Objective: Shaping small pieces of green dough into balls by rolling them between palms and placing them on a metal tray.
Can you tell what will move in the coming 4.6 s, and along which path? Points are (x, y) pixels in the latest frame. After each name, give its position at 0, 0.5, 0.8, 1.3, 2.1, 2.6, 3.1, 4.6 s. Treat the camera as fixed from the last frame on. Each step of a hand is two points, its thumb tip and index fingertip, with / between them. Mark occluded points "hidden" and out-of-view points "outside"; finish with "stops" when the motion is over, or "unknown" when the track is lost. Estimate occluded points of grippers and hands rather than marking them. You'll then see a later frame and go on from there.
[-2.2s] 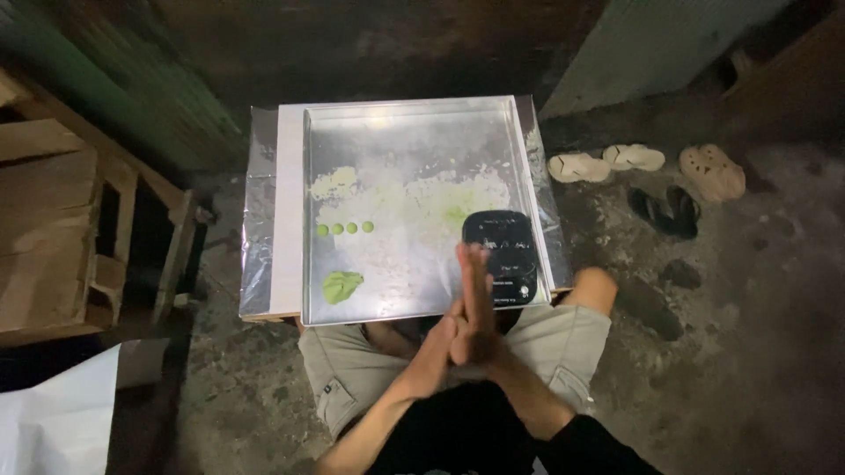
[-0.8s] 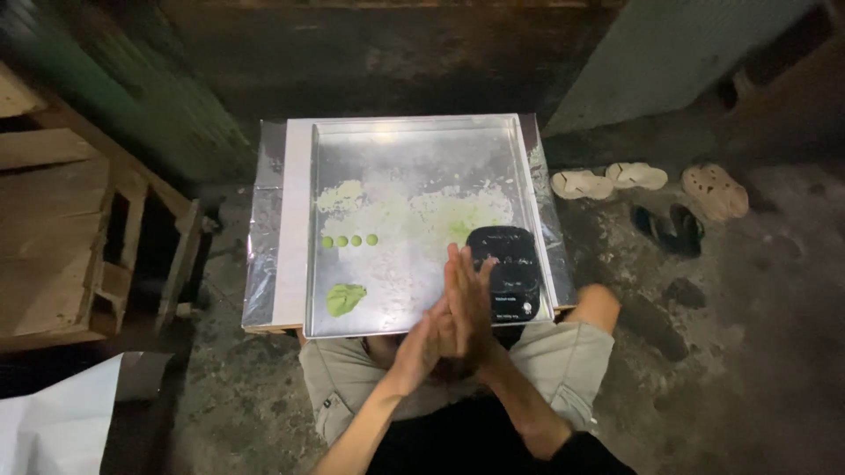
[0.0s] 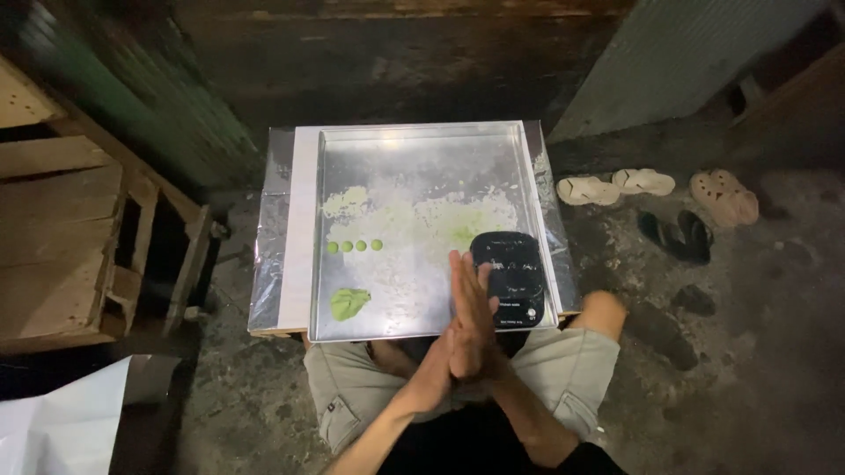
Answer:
left hand: (442, 325)/(467, 304) (449, 328)/(471, 320) (466, 354)/(448, 288) (435, 323)/(463, 293) (468, 356)/(444, 282) (435, 325)/(458, 290) (424, 311)/(452, 280) (446, 320)/(467, 285)
right hand: (453, 327)/(452, 272) (447, 320)/(453, 270) (454, 326)/(458, 266) (451, 330)/(458, 268) (454, 386)/(444, 277) (444, 324)/(453, 265) (443, 334)/(444, 276) (459, 326)/(456, 259)

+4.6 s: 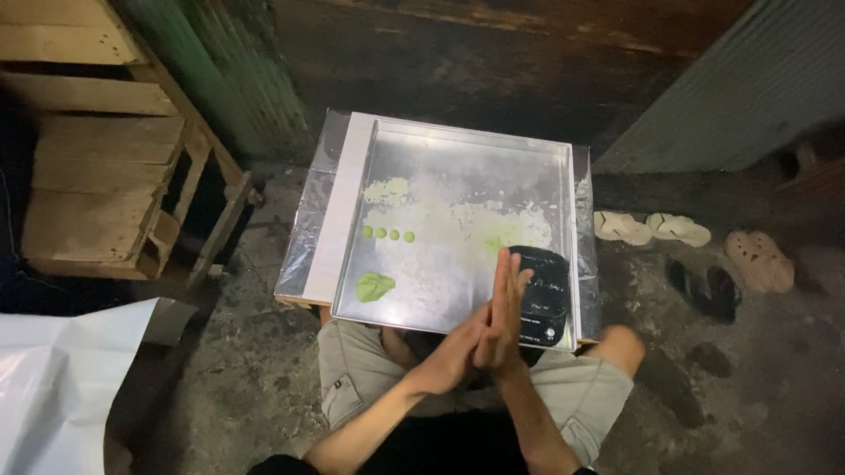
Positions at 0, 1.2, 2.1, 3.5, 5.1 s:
left hand: (478, 325)/(502, 295) (479, 331)/(504, 313) (468, 324)/(495, 297) (448, 306)/(491, 281) outside
right hand: (493, 332)/(499, 267) (495, 334)/(507, 273) (476, 331)/(499, 281) (496, 330)/(507, 285) (505, 312)/(501, 305)

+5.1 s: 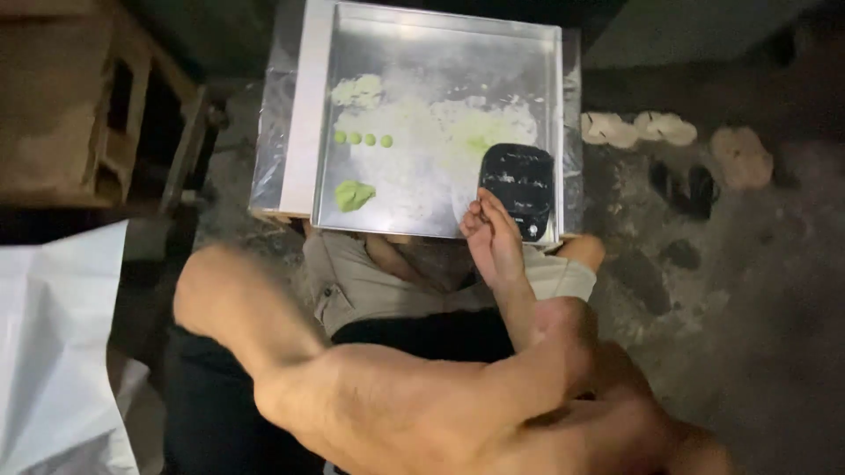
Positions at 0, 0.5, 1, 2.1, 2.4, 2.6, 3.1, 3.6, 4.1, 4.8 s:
left hand: (551, 420)/(526, 367) (537, 340)/(525, 332) (426, 168)/(462, 170) (425, 192)/(471, 185) (419, 195)/(456, 181) (418, 208)/(451, 196) (435, 205)/(459, 188) (439, 243)/(447, 173) (446, 212)/(475, 189) (430, 176)/(457, 150)
right hand: (486, 200)/(482, 193) (486, 206)/(475, 201) (427, 217)/(419, 178) (443, 206)/(441, 152) (440, 232)/(423, 176) (454, 200)/(456, 149) (431, 214)/(446, 163) (457, 214)/(464, 148) (446, 220)/(460, 156) (456, 204)/(460, 151)

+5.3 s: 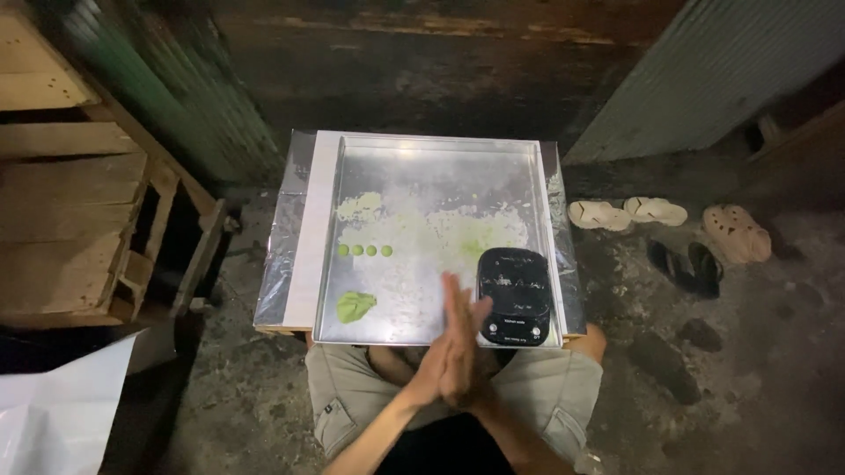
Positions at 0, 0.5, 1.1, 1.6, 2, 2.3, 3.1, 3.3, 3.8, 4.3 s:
small green dough ball: hidden hidden hidden (456, 343) hidden hidden hidden hidden (440, 337) hidden
left hand: (461, 334)/(463, 282) (452, 324)/(479, 311) (446, 326)/(454, 278) (451, 320)/(481, 297) (450, 320)/(474, 278) (454, 319)/(465, 289) (440, 312)/(465, 289) (444, 316)/(471, 289) (428, 301)/(454, 268) (454, 346)/(475, 285)
right hand: (456, 316)/(462, 269) (458, 309)/(463, 264) (439, 321)/(449, 273) (462, 360)/(460, 280) (458, 315)/(474, 264) (452, 328)/(458, 275) (451, 373)/(436, 293) (462, 323)/(470, 264) (459, 322)/(465, 268) (460, 312)/(466, 260)

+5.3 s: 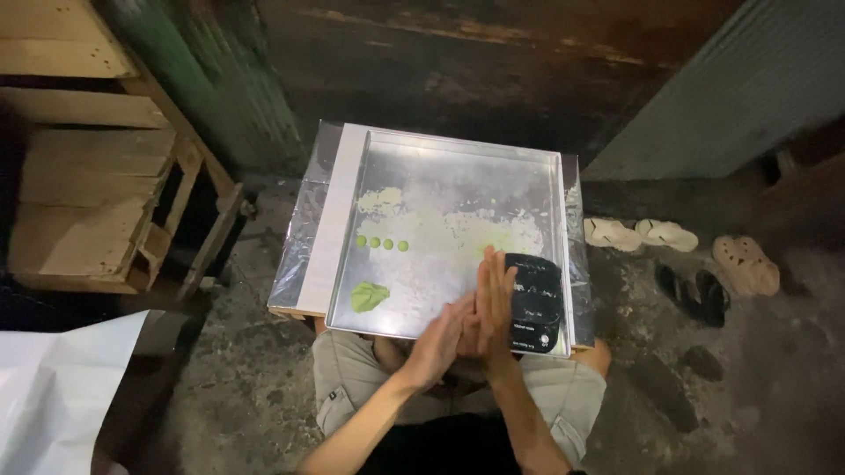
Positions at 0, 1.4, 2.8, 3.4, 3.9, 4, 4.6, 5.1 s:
left hand: (446, 305)/(481, 293) (436, 294)/(465, 265) (469, 334)/(484, 304) (448, 301)/(477, 286) (443, 297)/(478, 272) (459, 300)/(479, 269) (462, 317)/(487, 302) (457, 307)/(483, 286)
right hand: (472, 312)/(484, 264) (464, 318)/(473, 266) (465, 353)/(462, 280) (472, 321)/(482, 254) (460, 327)/(470, 272) (469, 331)/(474, 270) (470, 317)/(479, 257) (463, 304)/(482, 257)

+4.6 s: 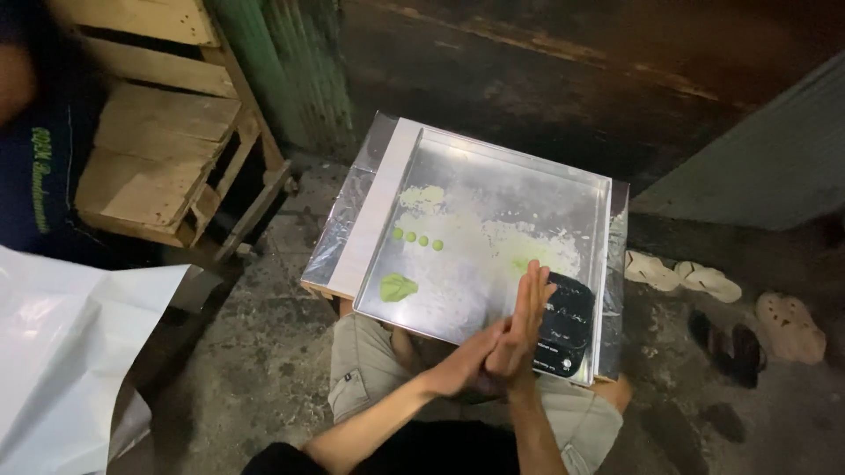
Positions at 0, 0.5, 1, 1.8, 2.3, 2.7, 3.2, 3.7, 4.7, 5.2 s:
left hand: (497, 333)/(522, 322) (493, 322)/(521, 306) (480, 302)/(518, 286) (475, 312)/(509, 303) (477, 303)/(514, 285) (492, 306)/(523, 291) (482, 312)/(507, 295) (489, 320)/(512, 302) (492, 318)/(523, 297) (490, 321)/(515, 307)
right hand: (509, 334)/(524, 275) (501, 320)/(527, 276) (479, 330)/(512, 289) (497, 331)/(512, 281) (491, 327)/(509, 286) (503, 331)/(518, 278) (483, 359)/(486, 298) (501, 366)/(497, 292) (503, 312)/(526, 272) (482, 327)/(501, 282)

